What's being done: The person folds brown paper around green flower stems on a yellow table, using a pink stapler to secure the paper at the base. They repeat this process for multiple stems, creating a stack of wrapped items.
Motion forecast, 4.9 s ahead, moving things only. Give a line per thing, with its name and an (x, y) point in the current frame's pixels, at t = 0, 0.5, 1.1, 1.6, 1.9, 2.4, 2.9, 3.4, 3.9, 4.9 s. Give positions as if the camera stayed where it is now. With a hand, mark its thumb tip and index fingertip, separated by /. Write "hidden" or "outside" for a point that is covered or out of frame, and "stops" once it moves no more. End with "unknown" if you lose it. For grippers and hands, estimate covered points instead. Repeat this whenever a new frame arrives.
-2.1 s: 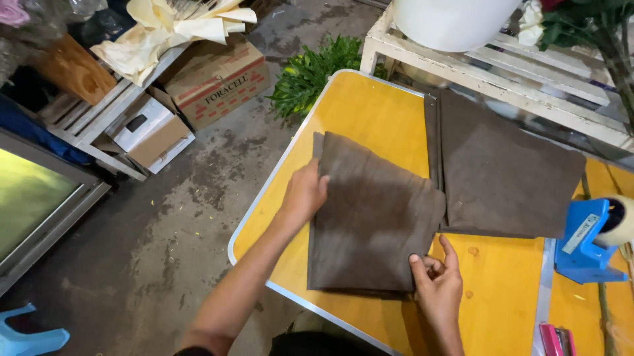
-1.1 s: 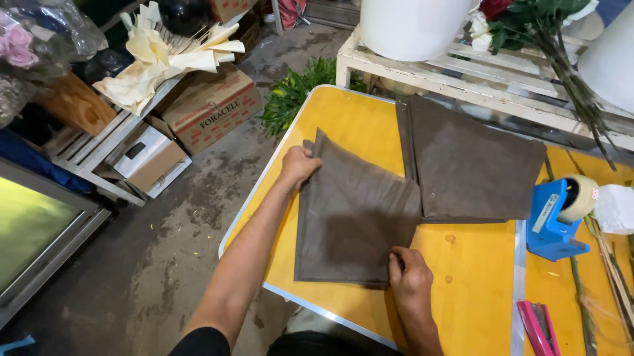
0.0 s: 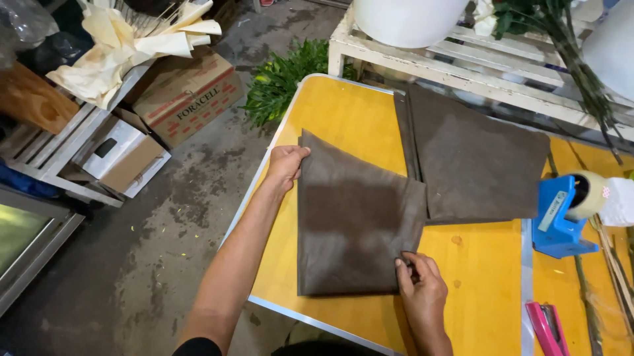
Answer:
folded brown paper sheet: (357, 220) (358, 215) (343, 218) (352, 222) (352, 218) (343, 217) (335, 205) (334, 203) (330, 199) (329, 207)
pink stapler: (546, 329) (546, 329) (546, 329) (537, 320) (463, 220) (350, 126) (332, 121) (328, 128) (318, 127) (321, 124)
left hand: (309, 149)/(305, 156) (304, 154)/(304, 158) (300, 155)/(299, 160) (303, 150)/(302, 154) (299, 150)/(297, 161) (304, 152)/(305, 155) (306, 146)/(308, 149) (302, 143)/(301, 146) (302, 139)/(302, 137) (307, 142)/(305, 146)
right hand: (400, 264)/(403, 257) (313, 209)/(313, 191) (361, 231)/(370, 211) (521, 301)/(535, 299) (452, 222)/(453, 204) (345, 116)/(345, 116) (327, 105)/(326, 111) (319, 112)/(320, 118) (307, 110)/(309, 114) (316, 112)/(322, 113)

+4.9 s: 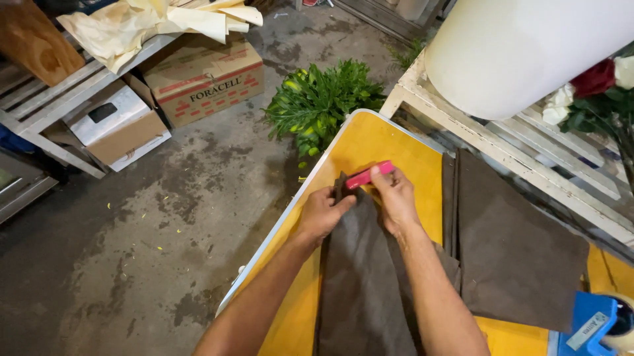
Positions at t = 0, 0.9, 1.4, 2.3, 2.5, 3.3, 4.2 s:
folded brown paper sheet: (365, 277) (391, 288) (397, 302) (399, 313) (394, 306) (412, 304) (378, 306)
pink stapler: (369, 175) (429, 341) outside outside outside outside outside
left hand: (357, 199)/(349, 197) (351, 293)/(335, 288) (354, 345)/(340, 323) (360, 340)/(352, 330) (364, 342)/(359, 329) (412, 344)/(407, 338) outside/(375, 343)
right hand: (374, 168)/(378, 168) (417, 335)/(417, 314) (430, 347)/(427, 328) outside/(455, 349) outside outside outside

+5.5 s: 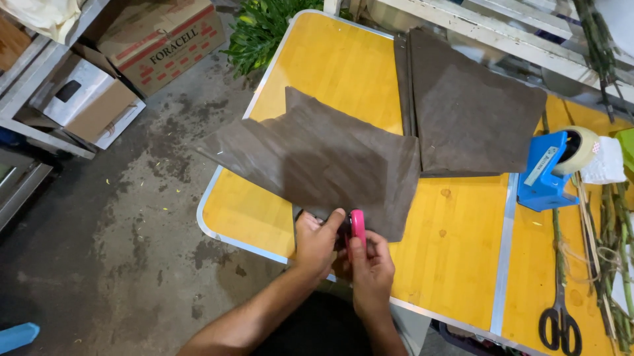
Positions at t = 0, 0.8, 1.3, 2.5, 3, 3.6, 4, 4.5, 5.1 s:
folded brown paper sheet: (317, 170) (316, 172) (314, 168) (322, 172) (321, 162) (330, 158) (324, 161) (324, 163) (334, 168)
pink stapler: (357, 233) (352, 238) (349, 237) (348, 238) (357, 242) (349, 245) (349, 242) (351, 241) (335, 243)
left hand: (341, 208)/(329, 216) (340, 209)/(332, 232) (339, 206)/(328, 232) (337, 207)/(330, 230) (334, 200)/(332, 213) (332, 213)/(328, 208) (338, 214)/(329, 221) (350, 210)/(334, 235) (320, 196)/(310, 216)
right hand: (356, 240)/(357, 235) (355, 236)/(346, 237) (352, 232)/(341, 237) (350, 235)/(344, 236) (360, 238)/(352, 237) (352, 243)/(342, 239) (351, 237)/(340, 238) (353, 233)/(348, 239) (341, 251)/(340, 257)

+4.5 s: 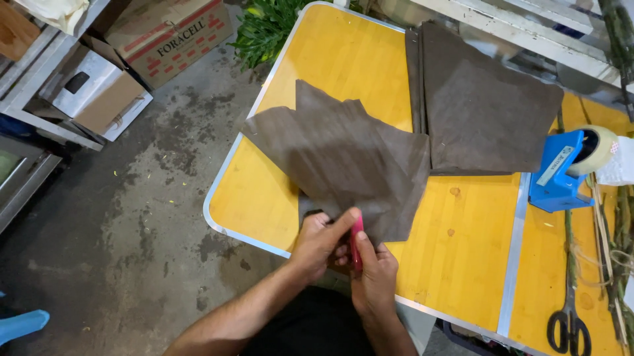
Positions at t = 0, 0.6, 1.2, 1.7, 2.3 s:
folded brown paper sheet: (332, 160) (341, 165) (540, 65) (512, 92) (495, 108)
pink stapler: (357, 239) (340, 241) (510, 256) (532, 252) (534, 266)
left hand: (357, 209)/(341, 234) (327, 194)/(316, 214) (532, 87)/(534, 76) (467, 119)/(466, 113) (417, 114)/(403, 96)
right hand: (359, 232)/(354, 237) (347, 249)/(346, 255) (515, 267)/(545, 259) (545, 253)/(570, 244) (481, 148)/(499, 137)

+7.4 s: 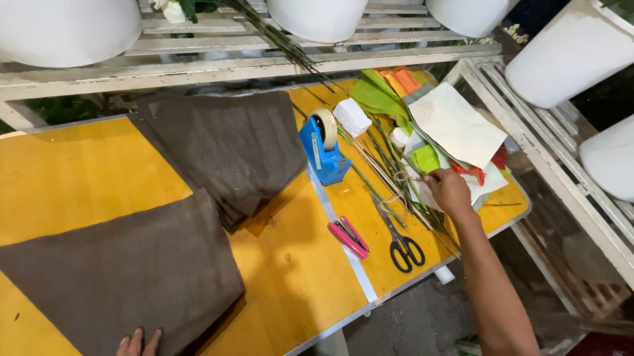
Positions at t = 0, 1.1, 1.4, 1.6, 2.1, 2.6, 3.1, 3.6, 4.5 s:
folded brown paper sheet: (129, 277) (88, 314) (91, 330) (92, 339) (79, 348) outside stops
green flower stem: hidden (110, 308) (96, 333) (98, 335) (81, 351) outside outside outside outside
right hand: (422, 179)/(425, 182) (163, 350)/(165, 343) outside outside/(133, 349) outside outside outside outside outside

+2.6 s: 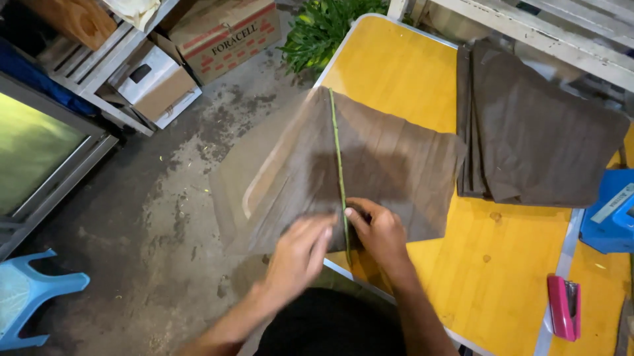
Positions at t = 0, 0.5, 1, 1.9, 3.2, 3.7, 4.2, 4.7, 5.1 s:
folded brown paper sheet: (337, 176) (337, 176) (337, 176) (337, 176) (388, 173) stops
green flower stem: (341, 180) (336, 181) (333, 178) (330, 174) hidden hidden (342, 255) stops
left hand: (331, 234)/(337, 224) (338, 196)/(342, 178) (336, 193)/(338, 174) (290, 190)/(278, 160) (366, 228)/(371, 211) (344, 169)/(351, 156) (355, 177)/(357, 157) (352, 171)/(353, 149) (337, 112)/(331, 105)
right hand: (348, 211)/(348, 202) (340, 215)/(351, 204) (335, 230)/(341, 223) (334, 229)/(337, 213) (342, 240)/(348, 229) (341, 244)/(350, 257) (410, 239)/(464, 231) (368, 221)/(366, 201) (363, 226)/(365, 208)

